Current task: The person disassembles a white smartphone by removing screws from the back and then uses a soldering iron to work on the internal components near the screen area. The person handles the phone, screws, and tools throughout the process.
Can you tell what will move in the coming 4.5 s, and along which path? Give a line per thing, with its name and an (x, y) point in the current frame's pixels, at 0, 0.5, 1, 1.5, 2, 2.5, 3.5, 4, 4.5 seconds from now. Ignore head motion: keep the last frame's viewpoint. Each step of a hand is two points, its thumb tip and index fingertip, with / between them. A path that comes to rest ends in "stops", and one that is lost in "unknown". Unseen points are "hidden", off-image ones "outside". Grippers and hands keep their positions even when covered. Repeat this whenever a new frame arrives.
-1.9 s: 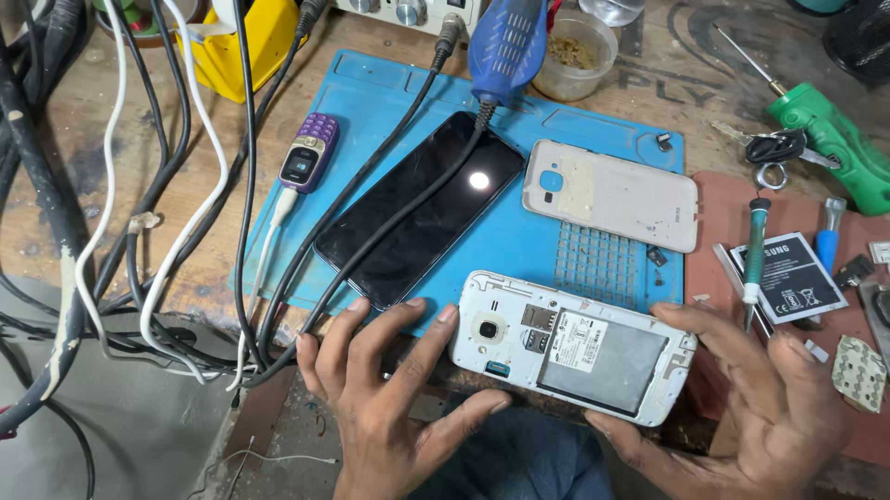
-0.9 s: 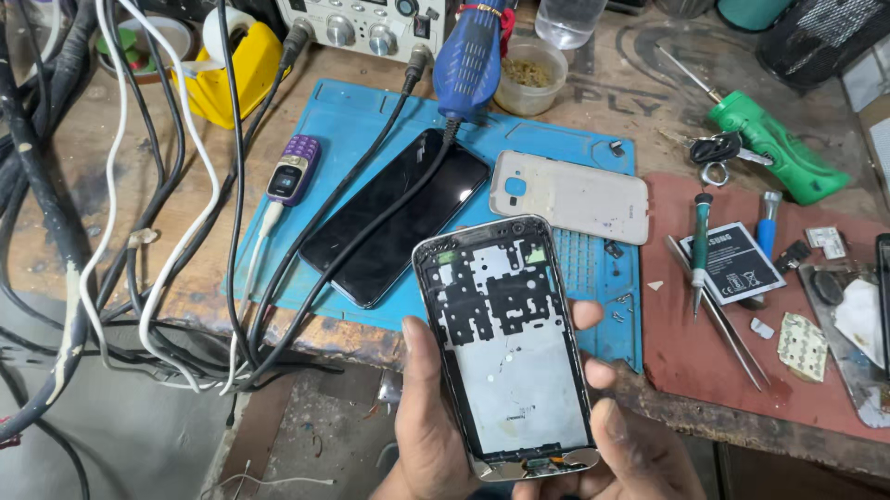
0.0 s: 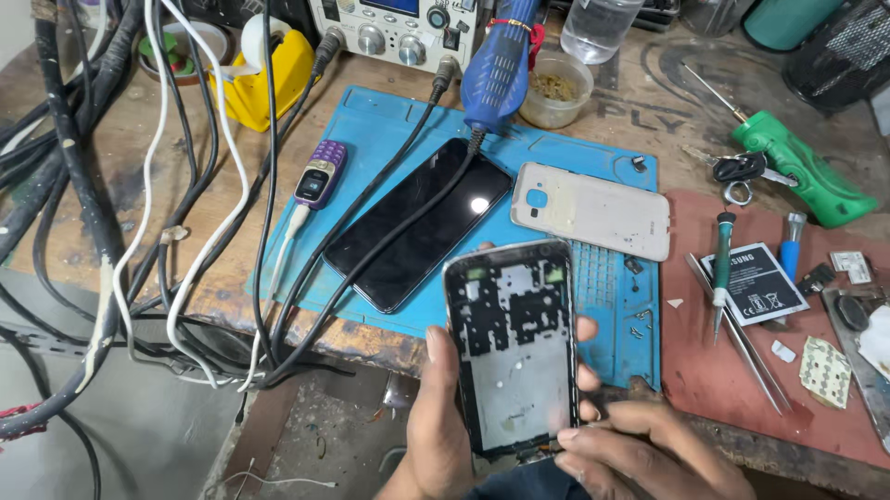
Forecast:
white smartphone body: (515, 350) (521, 353) (496, 335) (498, 336) (470, 323) (467, 334) (483, 343) (471, 333) (465, 329)
left hand: (418, 321)/(560, 304) (440, 328)/(527, 279) (405, 308)/(541, 291) (410, 303)/(553, 297) (385, 306)/(502, 265) (380, 325)/(503, 281) (394, 329)/(506, 277) (379, 312)/(522, 291) (384, 328)/(487, 262)
right hand: (574, 459)/(568, 437) (561, 445)/(567, 424) (624, 433)/(638, 418) (563, 437)/(561, 420) (521, 496)/(510, 475) (494, 466)/(504, 430) (518, 471)/(531, 453) (515, 479)/(530, 479) (487, 470)/(510, 439)

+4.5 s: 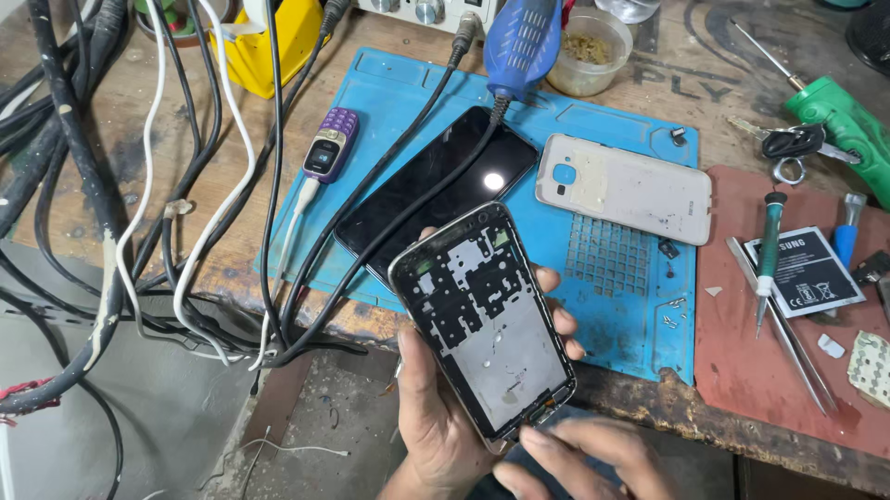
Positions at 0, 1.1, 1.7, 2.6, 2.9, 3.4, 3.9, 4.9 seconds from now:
white smartphone body: (483, 326) (471, 325) (488, 330) (491, 347) (488, 347) (466, 325) (470, 330) (475, 331)
left hand: (394, 327)/(510, 254) (381, 321)/(493, 251) (398, 321)/(504, 251) (426, 397)/(478, 265) (415, 377)/(476, 262) (375, 326)/(495, 258) (378, 330)/(452, 242) (389, 341)/(443, 241)
right hand: (501, 472)/(527, 444) (501, 477)/(528, 461) (510, 471)/(504, 454) (515, 463)/(519, 448) (515, 463)/(524, 457) (498, 471)/(520, 458) (497, 464)/(492, 458) (496, 472)/(493, 457)

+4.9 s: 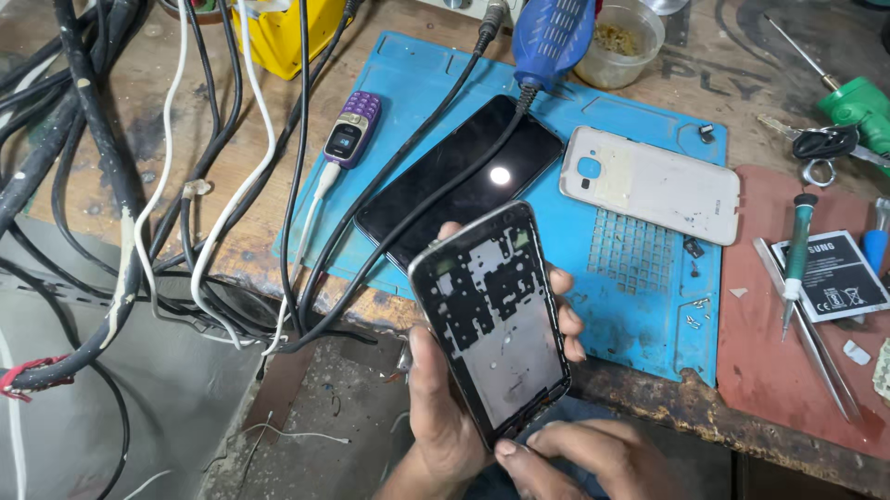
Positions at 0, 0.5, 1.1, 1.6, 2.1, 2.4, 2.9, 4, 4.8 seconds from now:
white smartphone body: (491, 324) (496, 332) (482, 320) (322, 314) (487, 341) (516, 350) (519, 354) outside outside
metal tweezers: (807, 328) (807, 328) (807, 328) (807, 328) (807, 328) (800, 324) (816, 360) (857, 352) (857, 352)
left hand: (408, 331)/(461, 232) (406, 327)/(455, 223) (386, 307)/(521, 254) (208, 348)/(336, 249) (383, 324)/(511, 261) (418, 320)/(540, 269) (423, 326)/(540, 272) outside/(636, 441) outside/(668, 454)
right hand: (506, 466)/(504, 451) (493, 468)/(516, 469) (505, 487)/(524, 487) (507, 427)/(522, 421) (806, 400)/(852, 395) (811, 387)/(819, 393) (816, 411)/(841, 417) outside outside

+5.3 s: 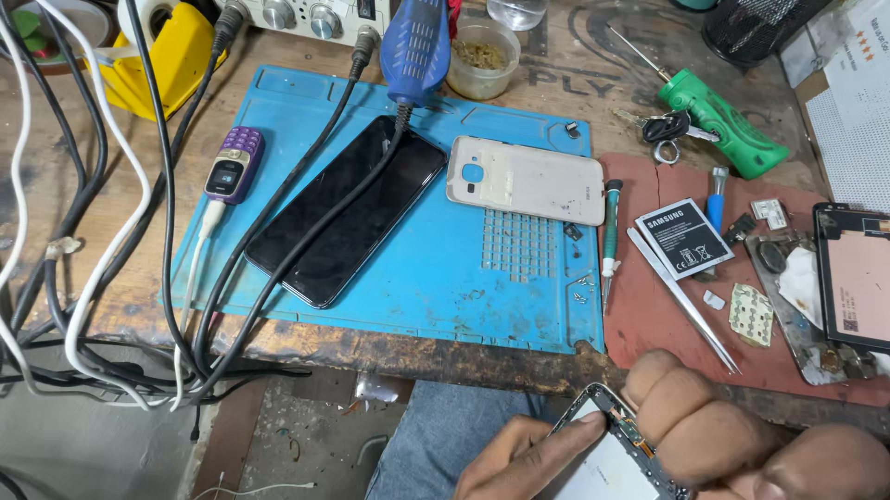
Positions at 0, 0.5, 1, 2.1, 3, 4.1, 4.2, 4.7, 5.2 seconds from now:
white smartphone body: (606, 458) (610, 460) (528, 450) (525, 431) (526, 356) (509, 338) (512, 336) (502, 358) (487, 347)
green-handled soldering iron: (715, 118) (715, 118) (715, 118) (715, 118) (715, 118) (715, 118) (715, 118) (717, 111) (859, 184)
metal tweezers: (683, 300) (683, 300) (683, 300) (769, 415) (613, 375) (660, 277) (649, 259) (651, 280) (651, 280)
left hand: (573, 470)/(590, 428) (583, 470)/(590, 430) (527, 461)/(508, 398) (425, 387)/(548, 351) (433, 302)/(532, 289) (416, 294)/(540, 263) (424, 297)/(525, 251) (396, 303)/(503, 242) (373, 292)/(498, 233)
right hand: (717, 497)/(729, 477) (719, 499)/(714, 484) (661, 362)/(671, 338) (739, 374)/(709, 373) (659, 366)/(625, 339) (680, 330)/(701, 291) (694, 310)/(714, 264) (709, 155)/(739, 121) (737, 245)/(739, 209)

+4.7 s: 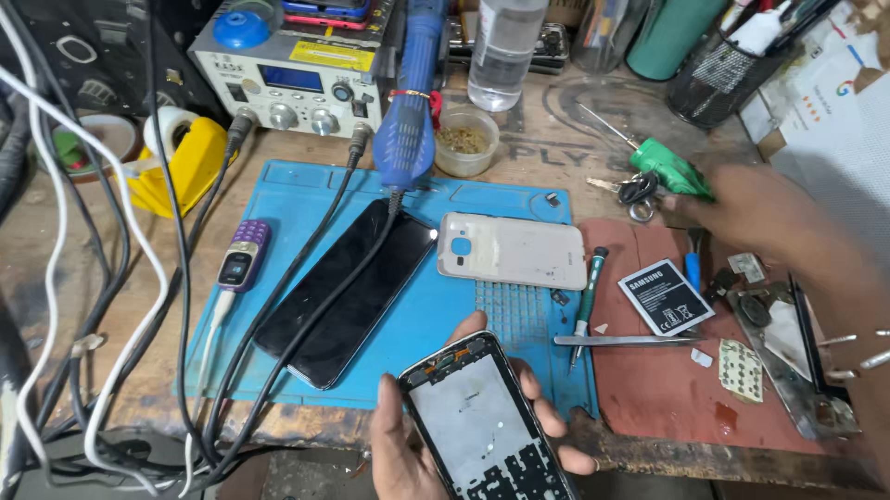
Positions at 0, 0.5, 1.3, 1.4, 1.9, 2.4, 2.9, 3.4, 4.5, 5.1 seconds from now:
white smartphone body: (483, 428) (467, 419) (439, 401) (441, 404) (441, 402) (447, 406) (447, 409) (449, 410) (463, 413) (467, 413)
green-handled soldering iron: (676, 172) (799, 245) (650, 451) (653, 453) (666, 456) (669, 454) (654, 458) hidden hidden hidden
left hand: (384, 379)/(480, 315) (362, 371)/(474, 309) (308, 384)/(406, 295) (308, 385)/(407, 295) (308, 384)/(405, 293) (314, 393)/(414, 301) (313, 394)/(412, 301) (315, 395)/(417, 302) (336, 391)/(440, 310) (339, 392)/(441, 311)
right hand: (673, 212)/(698, 179) (701, 302)/(702, 264) (636, 423)/(632, 377) (638, 430)/(634, 383) (657, 445)/(650, 397) stops

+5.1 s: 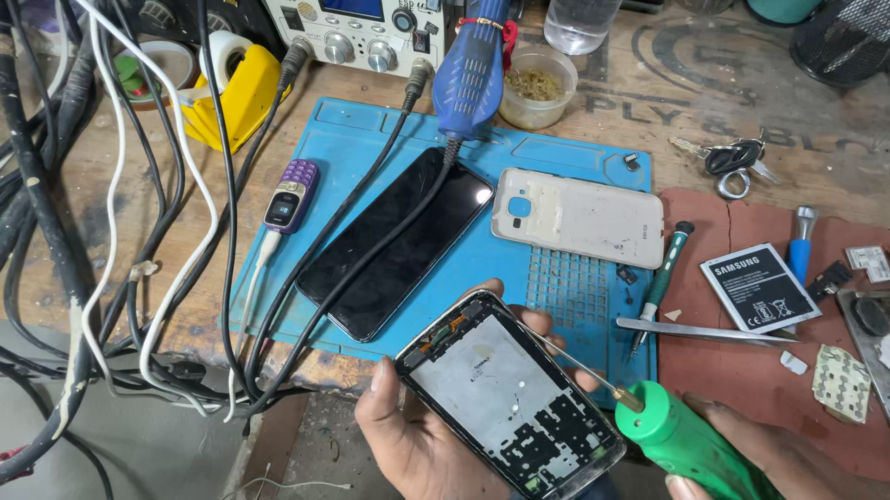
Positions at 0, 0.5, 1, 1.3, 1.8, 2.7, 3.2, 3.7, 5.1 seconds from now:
white smartphone body: (509, 400) (510, 398) (510, 395) (495, 383) (503, 346) (476, 368) (430, 367) (477, 392) (481, 409)
green-handled soldering iron: hidden hidden hidden hidden hidden (662, 439) (675, 429) (671, 430) (713, 433)
left hand: (373, 362)/(488, 286) (373, 364)/(485, 284) (373, 362)/(478, 279) (361, 352)/(468, 272) (387, 271)/(518, 242) (374, 278)/(487, 241) (300, 301)/(413, 236) (390, 272)/(523, 252) (412, 272)/(552, 276)

